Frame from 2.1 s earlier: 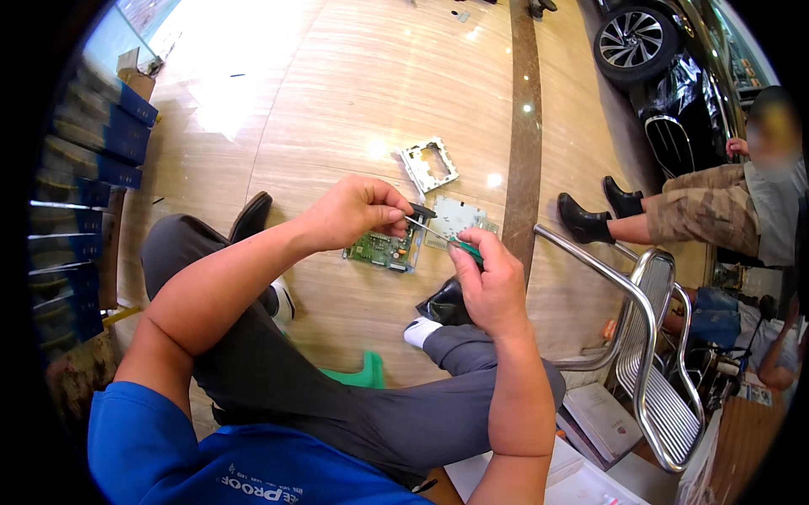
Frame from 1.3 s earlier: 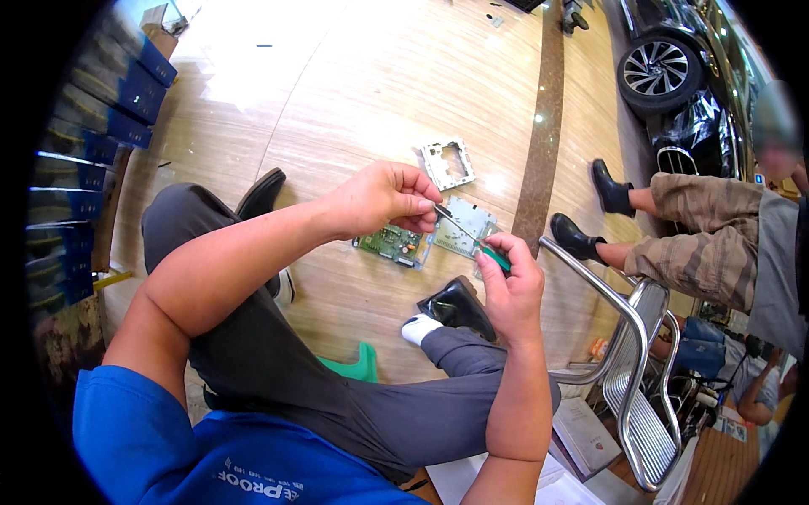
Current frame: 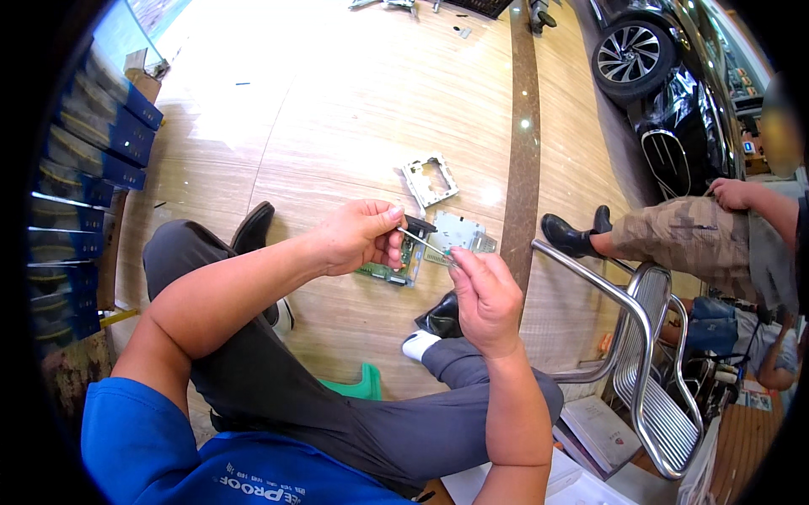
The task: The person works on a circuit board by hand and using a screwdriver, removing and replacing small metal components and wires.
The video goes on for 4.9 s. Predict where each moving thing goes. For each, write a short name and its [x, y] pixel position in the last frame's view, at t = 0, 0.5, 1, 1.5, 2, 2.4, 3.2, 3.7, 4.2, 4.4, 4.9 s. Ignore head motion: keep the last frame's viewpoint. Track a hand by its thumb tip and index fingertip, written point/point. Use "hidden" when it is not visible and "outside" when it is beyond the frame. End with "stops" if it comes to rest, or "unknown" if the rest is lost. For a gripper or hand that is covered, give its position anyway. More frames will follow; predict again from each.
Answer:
left hand: [399, 208]/[401, 228] [398, 207]/[400, 225] [396, 208]/[399, 225] [387, 192]/[393, 213] [389, 196]/[394, 215] [393, 202]/[397, 218] [402, 207]/[405, 220] stops

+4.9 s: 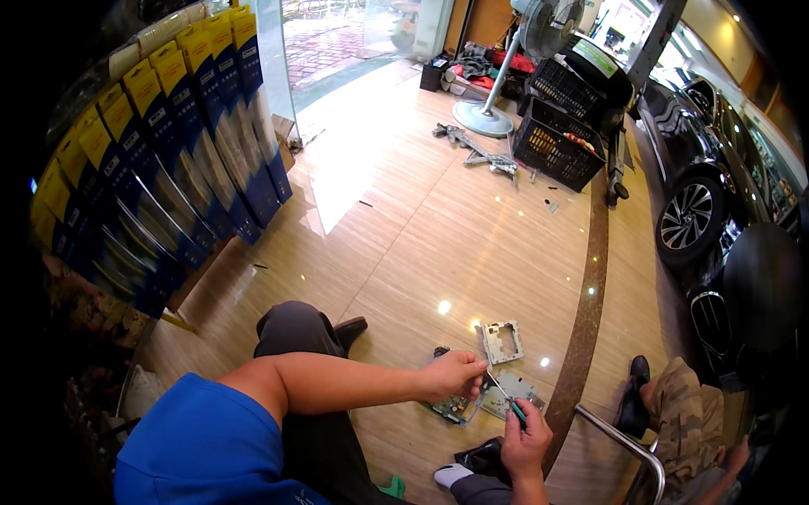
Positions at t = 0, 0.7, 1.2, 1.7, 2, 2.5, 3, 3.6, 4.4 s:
left hand: [486, 363]/[483, 373] [480, 374]/[486, 370] [477, 358]/[477, 368] [480, 361]/[477, 372] [481, 364]/[480, 375] [482, 377]/[477, 387] [482, 381]/[478, 390] [485, 376]/[481, 386] [476, 365]/[473, 376]

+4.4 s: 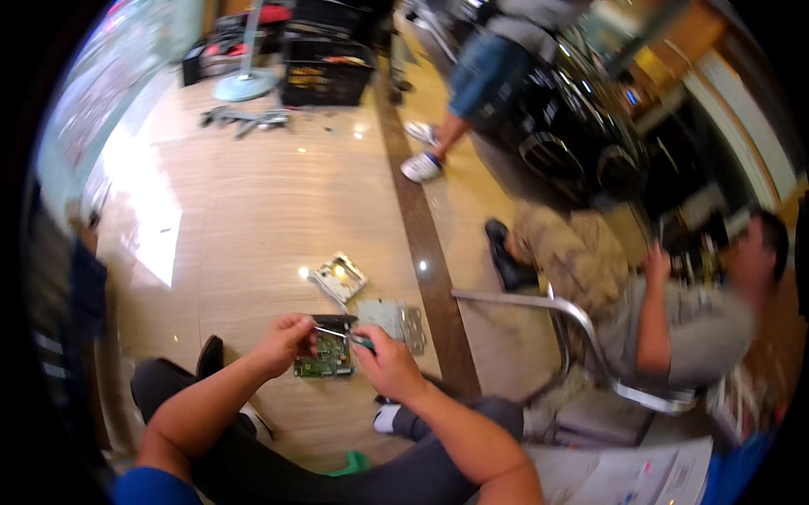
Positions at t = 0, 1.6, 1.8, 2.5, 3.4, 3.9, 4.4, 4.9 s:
left hand: [305, 317]/[311, 328] [298, 311]/[310, 315] [301, 312]/[311, 315] [301, 309]/[311, 313] [301, 309]/[308, 312] [301, 309]/[306, 316] [304, 311]/[309, 318] [297, 305]/[301, 313]

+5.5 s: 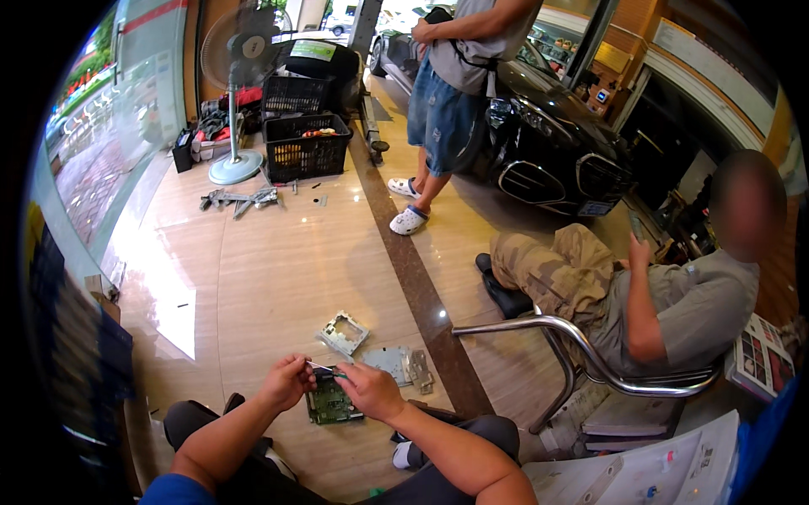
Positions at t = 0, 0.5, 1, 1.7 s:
left hand: [300, 357]/[304, 362] [306, 358]/[312, 361] [307, 361]/[315, 363] [314, 359]/[321, 361]

